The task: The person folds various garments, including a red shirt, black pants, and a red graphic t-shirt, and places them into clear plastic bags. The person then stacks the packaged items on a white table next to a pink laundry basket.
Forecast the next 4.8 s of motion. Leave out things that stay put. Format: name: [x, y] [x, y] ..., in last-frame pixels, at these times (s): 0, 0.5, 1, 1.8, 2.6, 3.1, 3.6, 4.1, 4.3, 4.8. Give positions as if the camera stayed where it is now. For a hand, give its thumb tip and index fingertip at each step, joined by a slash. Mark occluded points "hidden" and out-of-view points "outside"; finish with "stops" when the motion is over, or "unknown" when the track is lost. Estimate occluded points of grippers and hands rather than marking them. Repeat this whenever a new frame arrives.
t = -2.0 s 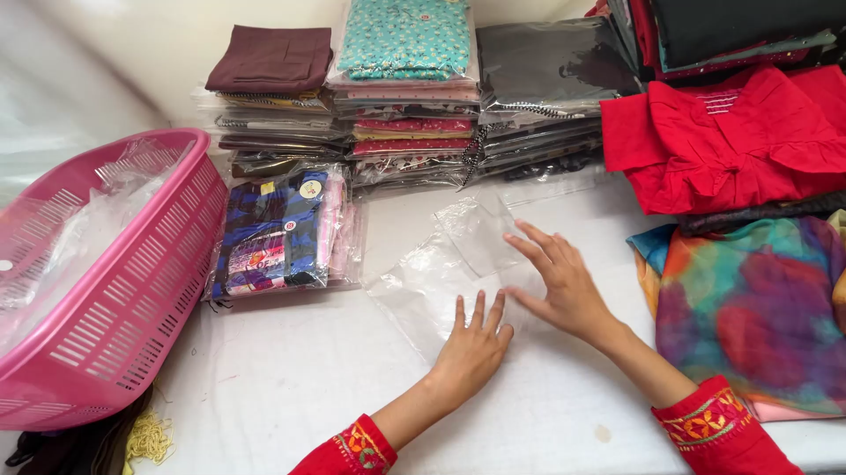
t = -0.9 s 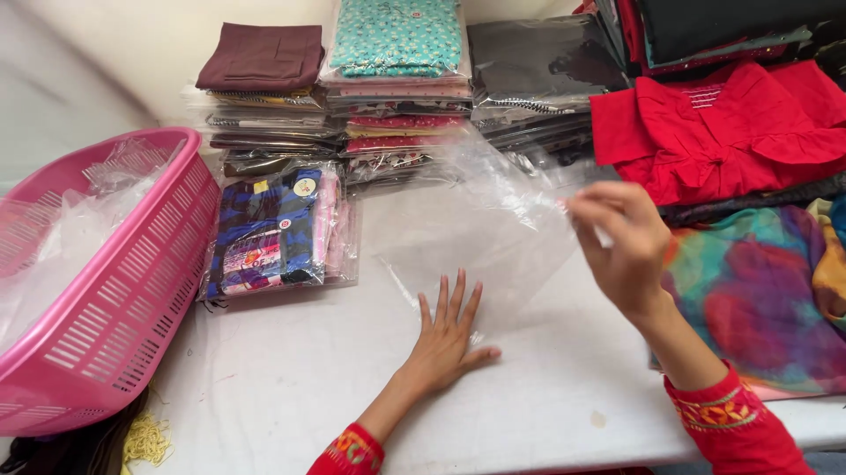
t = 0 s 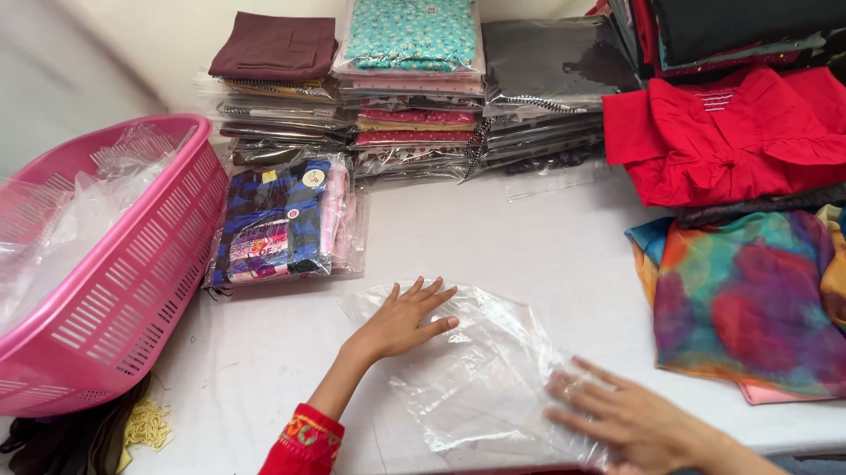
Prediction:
clear plastic bag: [476, 369] [480, 337] [490, 301] [467, 301] [446, 305] [446, 305] [446, 305] [446, 305] [446, 305] [450, 282]
folded red shirt: [727, 139] [727, 139] [727, 139] [727, 139] [653, 152] [528, 267] [521, 271] [547, 281] [626, 275] [605, 315]
left hand: [456, 320]/[455, 286] [425, 263]/[424, 256] [423, 262]/[417, 238] [501, 313]/[492, 268] [457, 269]/[476, 259] [466, 280]/[460, 266] [469, 285]/[456, 261] [498, 298]/[505, 282] [517, 325]/[521, 295] [487, 283]/[503, 270]
right hand: [598, 456]/[545, 409] [585, 370]/[560, 337] [585, 316]/[569, 279] [578, 325]/[569, 287] [615, 198]/[612, 171] [578, 240]/[612, 201] [567, 244]/[570, 204] [552, 278]/[542, 229] [628, 271]/[632, 220] [607, 319]/[585, 265]

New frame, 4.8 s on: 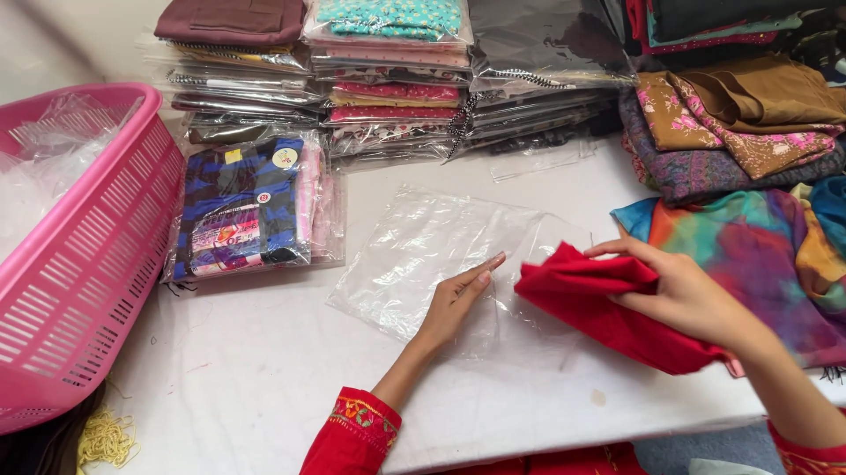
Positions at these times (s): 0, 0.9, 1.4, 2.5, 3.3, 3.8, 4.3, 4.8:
clear plastic bag: [452, 274] [432, 274] [422, 264] [431, 277] [479, 265] stops
folded red shirt: [615, 303] [555, 321] [519, 307] [489, 293] [504, 258] [491, 257] stops
left hand: [488, 274]/[501, 260] [499, 286]/[510, 261] [512, 306]/[524, 278] [438, 256]/[432, 227] [531, 342]/[531, 289] [503, 321]/[527, 284] stops
right hand: [616, 307]/[590, 252] [549, 349]/[516, 304] [496, 302]/[471, 256] [459, 313]/[445, 250] [473, 308]/[448, 272] [439, 293]/[412, 271] [420, 299]/[395, 275] [479, 268]/[487, 217]

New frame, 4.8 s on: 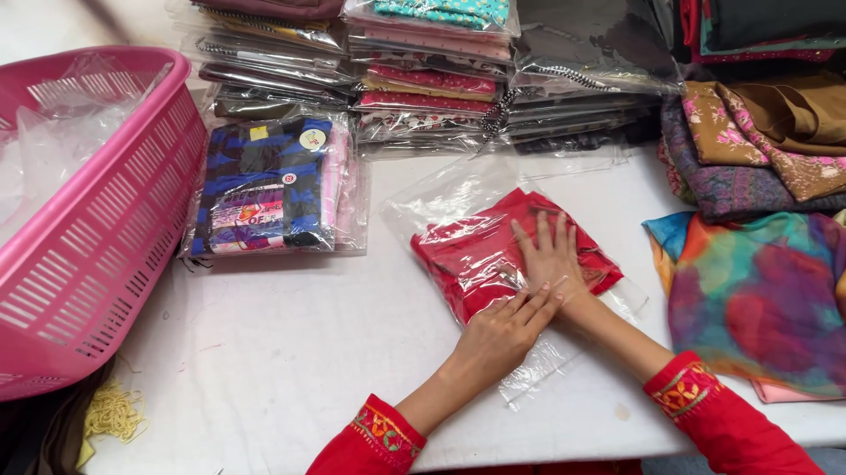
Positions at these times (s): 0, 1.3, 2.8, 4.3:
folded red shirt: [513, 253] [477, 229] [474, 219] [505, 260]
left hand: [526, 323]/[552, 290] [526, 324]/[555, 285] [432, 297]/[400, 272] [409, 326]/[412, 299]
right hand: [500, 267]/[512, 215] [440, 245]/[425, 218] [578, 224]/[579, 215] [635, 296]/[622, 286]

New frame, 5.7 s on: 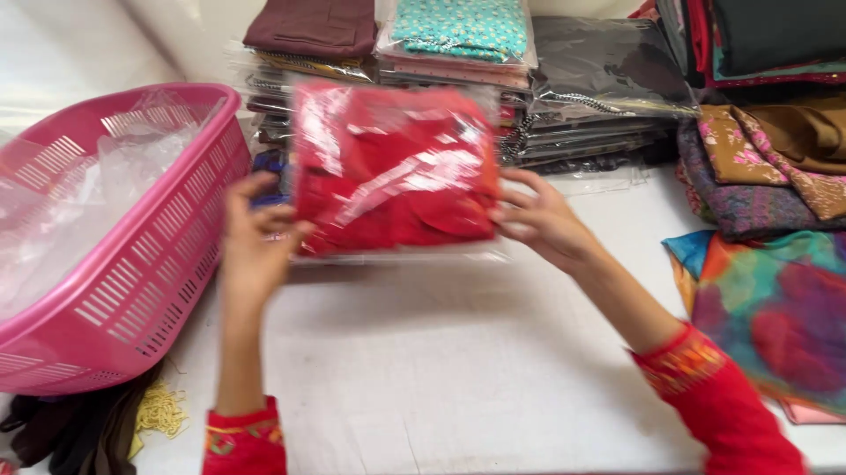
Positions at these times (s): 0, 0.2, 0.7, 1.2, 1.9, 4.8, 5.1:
clear plastic bag: [394, 169] [302, 174] [305, 179] [307, 179] [306, 184] [328, 189] [328, 189]
folded red shirt: [394, 169] [301, 171] [305, 177] [307, 177] [306, 182] [328, 186] [328, 186]
left hand: [314, 231]/[268, 184] [233, 216]/[190, 183] [310, 188]/[280, 165] [351, 166]/[307, 139] [350, 170]/[305, 143] unknown
right hand: [499, 217]/[501, 177] [384, 193]/[394, 166] [385, 202]/[399, 185] [399, 250]/[401, 232] [399, 252]/[402, 231] [528, 332]/[515, 289] [529, 332]/[516, 287]

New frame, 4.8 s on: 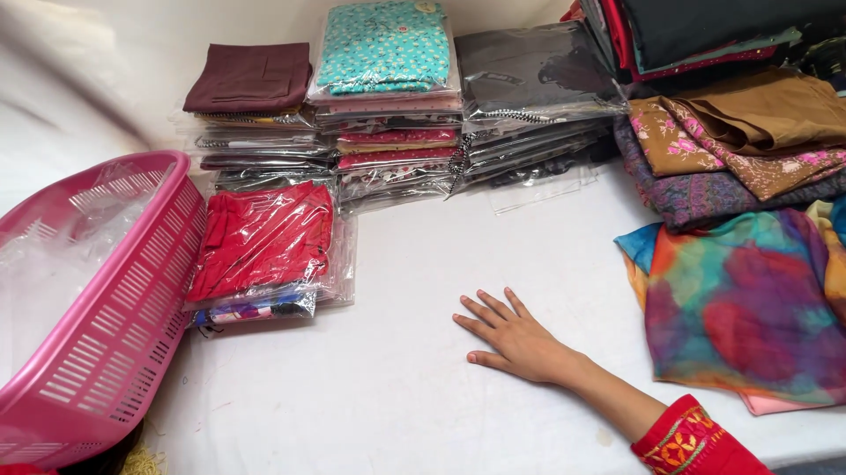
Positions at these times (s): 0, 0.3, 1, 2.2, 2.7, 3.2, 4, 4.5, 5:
clear plastic bag: hidden hidden [464, 276] [454, 316] [345, 236] hidden hidden hidden hidden
clear plastic bag: hidden hidden hidden hidden hidden [72, 274] [65, 280] [42, 236] hidden
right hand: [466, 360]/[456, 317] [468, 359]/[458, 315] [538, 259]/[543, 238] [465, 353]/[452, 331] [503, 333]/[473, 321] [492, 347]/[487, 332] [498, 343]/[494, 332] [493, 341]/[488, 334] [494, 337]/[489, 331]

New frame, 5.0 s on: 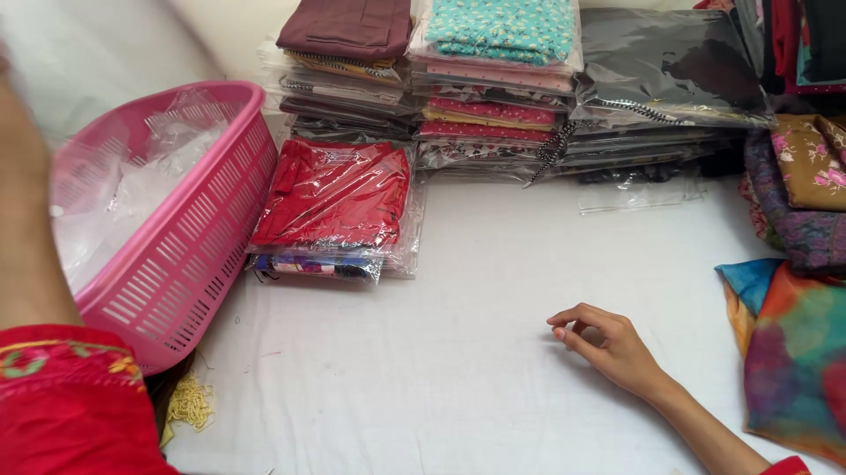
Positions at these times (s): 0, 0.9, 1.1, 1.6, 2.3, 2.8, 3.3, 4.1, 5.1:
clear plastic bag with stickers: hidden [164, 174] [170, 172] [144, 158] [393, 101] [549, 279] [544, 321] [529, 312] [528, 326]
right hand: [558, 335]/[552, 327] [556, 335]/[547, 325] [553, 336]/[547, 327] [551, 338]/[543, 330] [559, 320]/[551, 301] [607, 287]/[631, 246] [632, 263]/[635, 249] [578, 322]/[580, 284] [592, 319]/[571, 292]

